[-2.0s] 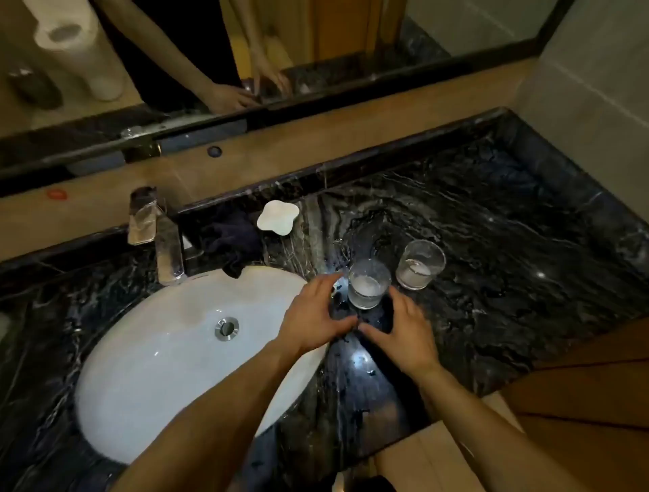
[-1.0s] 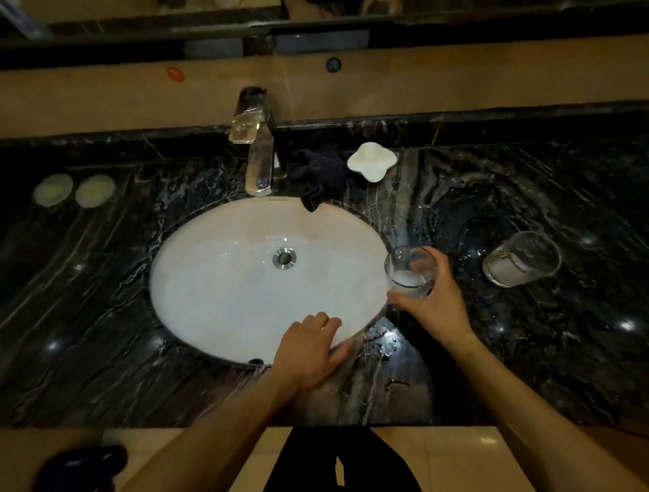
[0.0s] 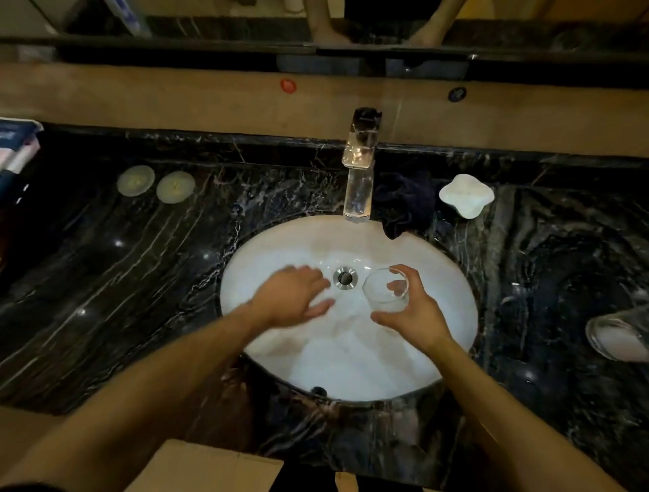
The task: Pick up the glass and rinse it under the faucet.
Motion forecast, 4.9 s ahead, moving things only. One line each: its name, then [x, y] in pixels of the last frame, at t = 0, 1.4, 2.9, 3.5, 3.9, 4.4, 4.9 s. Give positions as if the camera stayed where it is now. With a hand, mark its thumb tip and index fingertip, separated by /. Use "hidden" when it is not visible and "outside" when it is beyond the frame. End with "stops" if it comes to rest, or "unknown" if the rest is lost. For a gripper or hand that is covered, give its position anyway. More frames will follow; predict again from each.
clear drinking glass: [385, 291] [362, 235] [349, 245] [356, 246] [357, 258] [354, 255] [350, 247]
left hand: [332, 300]/[323, 288] [351, 147]/[366, 121] [231, 266]/[223, 234] stops
right hand: [371, 315]/[390, 268] [342, 255]/[368, 211] [344, 259]/[362, 224] [360, 267]/[369, 223] [337, 273]/[362, 241] [337, 271]/[363, 235] [334, 263]/[361, 227]

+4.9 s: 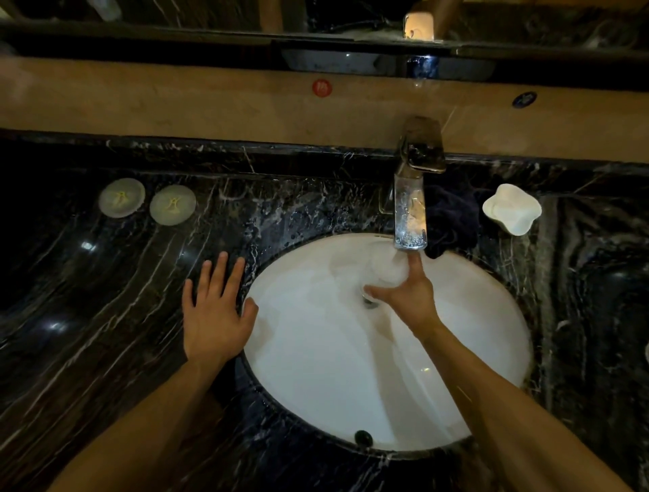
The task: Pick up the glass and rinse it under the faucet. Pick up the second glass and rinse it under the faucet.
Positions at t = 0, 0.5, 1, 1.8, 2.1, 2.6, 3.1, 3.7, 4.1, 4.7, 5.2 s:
clear drinking glass: [386, 270] [384, 271] [389, 269] [398, 270] [403, 266] [403, 271] [383, 288] [436, 278] [438, 278] [456, 300] [613, 313]
left hand: [248, 300]/[237, 261] [248, 299]/[236, 261] [248, 300]/[237, 261] [401, 173]/[411, 128] [449, 156]/[438, 156] [315, 236]/[302, 212] [249, 296]/[223, 255] [248, 299]/[222, 256] [248, 298]/[222, 255] [250, 296]/[224, 258] [278, 328]/[261, 294]
right hand: [369, 289]/[396, 246] [366, 288]/[396, 246] [367, 282]/[401, 244] [379, 292]/[409, 245] [383, 286]/[415, 239] [382, 291]/[414, 243] [386, 318]/[387, 264] [419, 303]/[401, 259] [423, 308]/[397, 258] [429, 321]/[467, 275] [570, 315]/[644, 293]

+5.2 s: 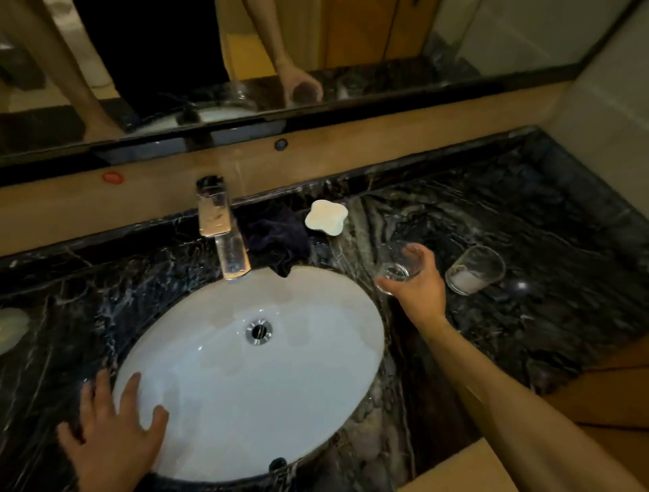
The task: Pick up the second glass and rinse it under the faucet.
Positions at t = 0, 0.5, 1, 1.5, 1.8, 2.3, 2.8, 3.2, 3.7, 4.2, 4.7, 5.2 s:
clear drinking glass: [475, 270] [475, 270] [475, 270] [465, 267] [462, 264] [436, 313] [323, 314] [263, 287] [255, 283] [260, 287] stops
left hand: [163, 406]/[135, 380] [157, 410]/[129, 382] [280, 394]/[266, 359] [416, 426]/[418, 381] [416, 427]/[417, 381] [409, 426]/[411, 386] [264, 382]/[262, 360] [209, 246]/[206, 205] [199, 220]/[199, 212] [189, 220]/[188, 197] [124, 377]/[103, 340] [119, 385]/[101, 340]
right hand: [373, 278]/[404, 244] [382, 281]/[411, 249] [402, 293]/[426, 267] [457, 277]/[501, 250] [451, 280]/[482, 254] [424, 334]/[445, 294] [303, 344]/[318, 295] [232, 315]/[246, 266] [223, 309]/[243, 260] [230, 313]/[246, 265] [235, 318]/[250, 269] [232, 315]/[254, 271]

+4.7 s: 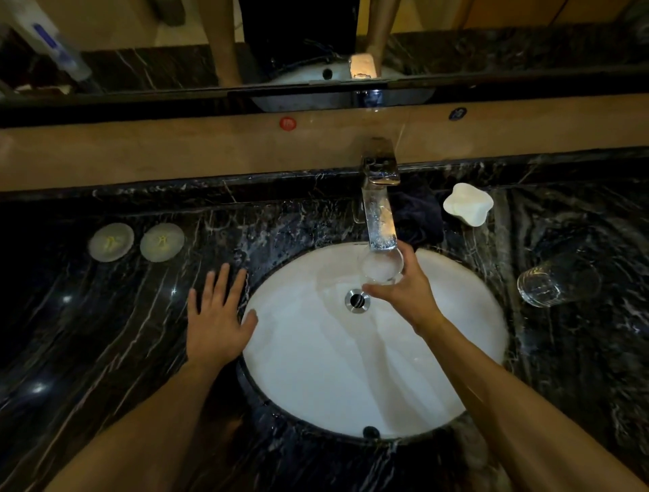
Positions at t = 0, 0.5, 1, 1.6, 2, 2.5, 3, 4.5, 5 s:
clear drinking glass: [381, 267] [376, 266] [371, 261] [368, 267] [366, 271] [375, 260] [358, 271] [366, 270] [361, 278]
right hand: [363, 286]/[387, 242] [359, 282]/[387, 244] [348, 269]/[386, 243] [347, 278]/[381, 244] [363, 290]/[377, 255] [357, 274]/[385, 234] [342, 288]/[365, 252] [350, 288]/[375, 256] [346, 298]/[366, 262]

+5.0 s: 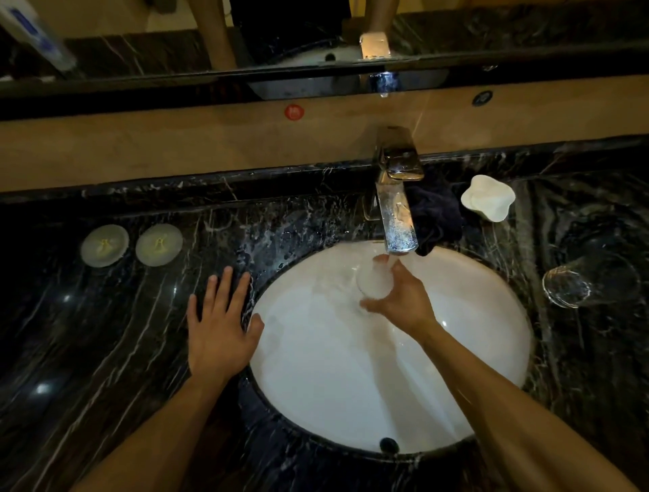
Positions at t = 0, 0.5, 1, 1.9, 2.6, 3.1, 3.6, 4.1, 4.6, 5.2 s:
clear drinking glass: [374, 280] [378, 280] [380, 285] [371, 287] [390, 274] [386, 275] [383, 280] [382, 287] [382, 285] [361, 309]
right hand: [358, 301]/[378, 262] [360, 298]/[385, 258] [361, 294]/[383, 262] [350, 303]/[376, 261] [368, 289]/[393, 250] [367, 294]/[388, 255] [364, 298]/[389, 259] [363, 305]/[388, 266] [364, 297]/[389, 268] [368, 290]/[357, 305]

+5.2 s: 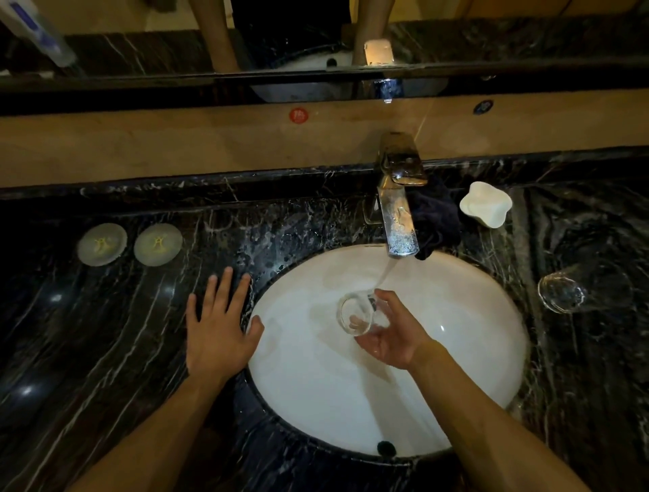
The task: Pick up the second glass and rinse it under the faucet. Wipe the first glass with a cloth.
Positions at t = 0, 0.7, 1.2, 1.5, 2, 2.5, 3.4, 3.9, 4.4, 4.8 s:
clear drinking glass: [582, 288] [582, 288] [582, 288] [582, 288] [582, 288] [582, 288] [582, 288] [582, 288] [585, 286] [595, 304]
clear drinking glass: [361, 312] [419, 313] [445, 316] [476, 326] outside outside outside outside stops
dark cloth: [435, 220] [435, 220] [435, 220] [435, 220] [435, 220] [435, 220] [435, 220] [435, 220] [448, 220] [473, 229]
left hand: [255, 318]/[241, 277] [414, 197]/[425, 136] [378, 216]/[396, 185] [397, 223]/[404, 181] [553, 436]/[540, 371] [583, 432]/[591, 384] [590, 430]/[596, 386] [475, 258]/[473, 221] [432, 245]/[444, 203] [457, 234]/[449, 214]
right hand: [367, 293]/[356, 308] [398, 322]/[419, 281] [422, 325]/[446, 282] [439, 338]/[483, 296] [606, 379]/outside outside outside [579, 345]/[625, 308] [562, 301]/[606, 273] [567, 316]/[602, 285]

